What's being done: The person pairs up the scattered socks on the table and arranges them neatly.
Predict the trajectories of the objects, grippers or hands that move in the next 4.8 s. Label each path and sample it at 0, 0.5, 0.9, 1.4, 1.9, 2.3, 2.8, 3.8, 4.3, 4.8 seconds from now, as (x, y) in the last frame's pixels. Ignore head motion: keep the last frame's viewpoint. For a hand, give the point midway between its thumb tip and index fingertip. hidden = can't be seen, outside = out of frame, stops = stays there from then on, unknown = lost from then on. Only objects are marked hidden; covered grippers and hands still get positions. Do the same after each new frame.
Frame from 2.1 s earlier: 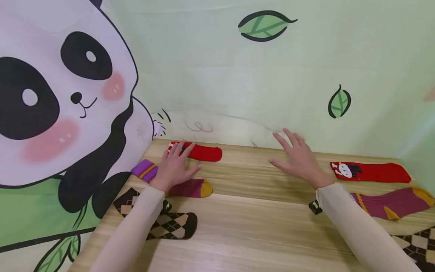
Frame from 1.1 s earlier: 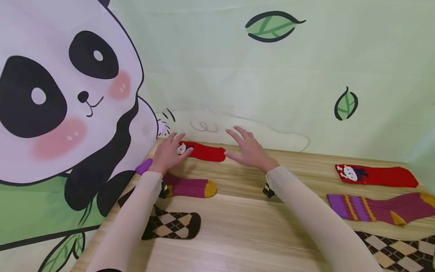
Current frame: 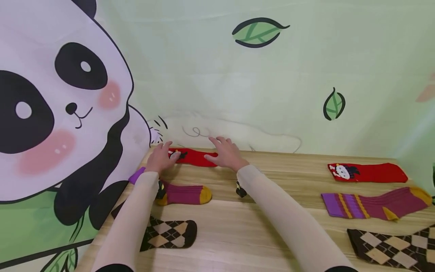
left hand: (177, 147) (175, 148) (176, 150) (175, 153) (176, 155) (175, 154) (173, 152) (167, 148) (169, 146) (170, 146)
right hand: (206, 147) (205, 149) (206, 152) (206, 155) (207, 156) (205, 156) (210, 155) (208, 148) (211, 147) (212, 149)

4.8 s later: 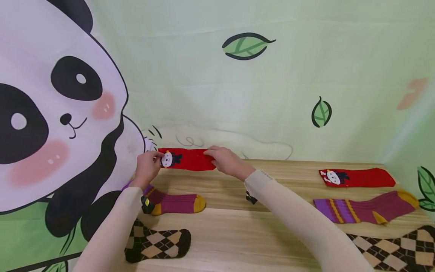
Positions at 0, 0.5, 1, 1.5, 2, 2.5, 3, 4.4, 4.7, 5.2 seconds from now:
red sock with rabbit design: (189, 159) (189, 159) (190, 160) (192, 161) (194, 163) (200, 166) (205, 171) (229, 184) (235, 189) (244, 197)
left hand: (164, 155) (165, 155) (165, 156) (166, 157) (168, 159) (173, 162) (178, 167) (198, 182) (202, 186) (210, 194)
right hand: (206, 157) (207, 157) (207, 158) (209, 160) (211, 162) (217, 164) (224, 167) (248, 181) (254, 184) (263, 191)

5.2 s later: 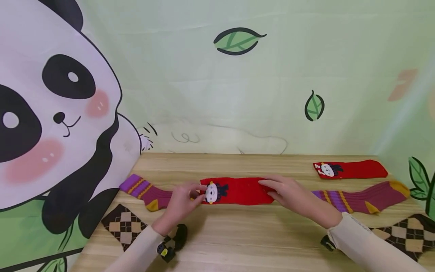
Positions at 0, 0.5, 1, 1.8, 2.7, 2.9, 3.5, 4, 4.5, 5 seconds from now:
red sock with rabbit design: (239, 191) (246, 201) (254, 210) (260, 225) (264, 238) stops
left hand: (205, 189) (211, 196) (218, 205) (223, 218) (225, 231) stops
right hand: (258, 185) (265, 196) (272, 204) (279, 217) (282, 227) stops

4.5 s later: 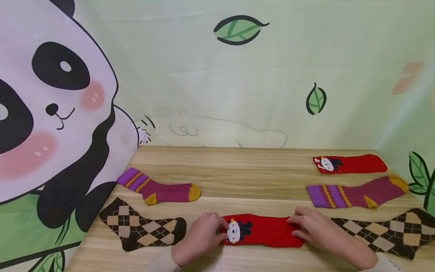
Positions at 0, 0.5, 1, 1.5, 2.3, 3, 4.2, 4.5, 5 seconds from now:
left hand: (225, 226) (226, 225) (226, 226) (229, 226) (252, 195) (278, 166) (307, 150) (304, 148) (309, 150)
right hand: (281, 222) (281, 222) (281, 223) (283, 219) (299, 187) (328, 153) (347, 138) stops

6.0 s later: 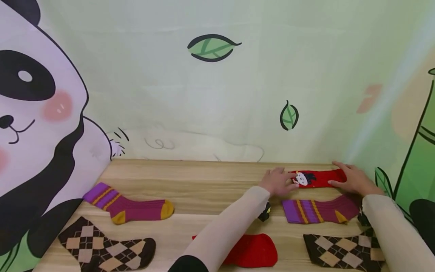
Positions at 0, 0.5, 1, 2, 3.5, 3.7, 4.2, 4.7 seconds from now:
red sock with rabbit design: (321, 178) (321, 178) (321, 178) (321, 178) (324, 170) (323, 170) (320, 170) (319, 169)
left hand: (289, 176) (290, 180) (290, 181) (289, 181) (290, 171) (289, 169) (285, 168) (285, 167)
right hand: (320, 169) (319, 170) (321, 174) (322, 174) (329, 160) (329, 160) (327, 160) (325, 159)

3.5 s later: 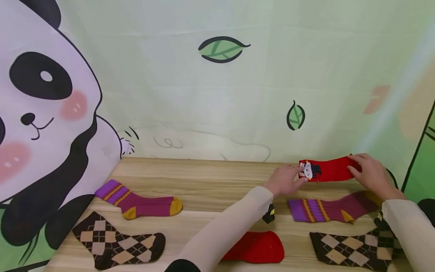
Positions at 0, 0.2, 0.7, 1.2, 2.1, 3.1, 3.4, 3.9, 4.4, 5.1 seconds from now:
red sock with rabbit design: (331, 170) (330, 170) (327, 170) (326, 169) (321, 168) (309, 175) (306, 177) (298, 182) (291, 186) (278, 192)
left hand: (297, 171) (295, 169) (292, 168) (292, 167) (284, 164) (271, 168) (268, 170) (260, 176) (253, 178) (240, 185)
right hand: (335, 161) (336, 160) (334, 160) (332, 159) (326, 161) (313, 165) (311, 167) (307, 170) (303, 175) (293, 183)

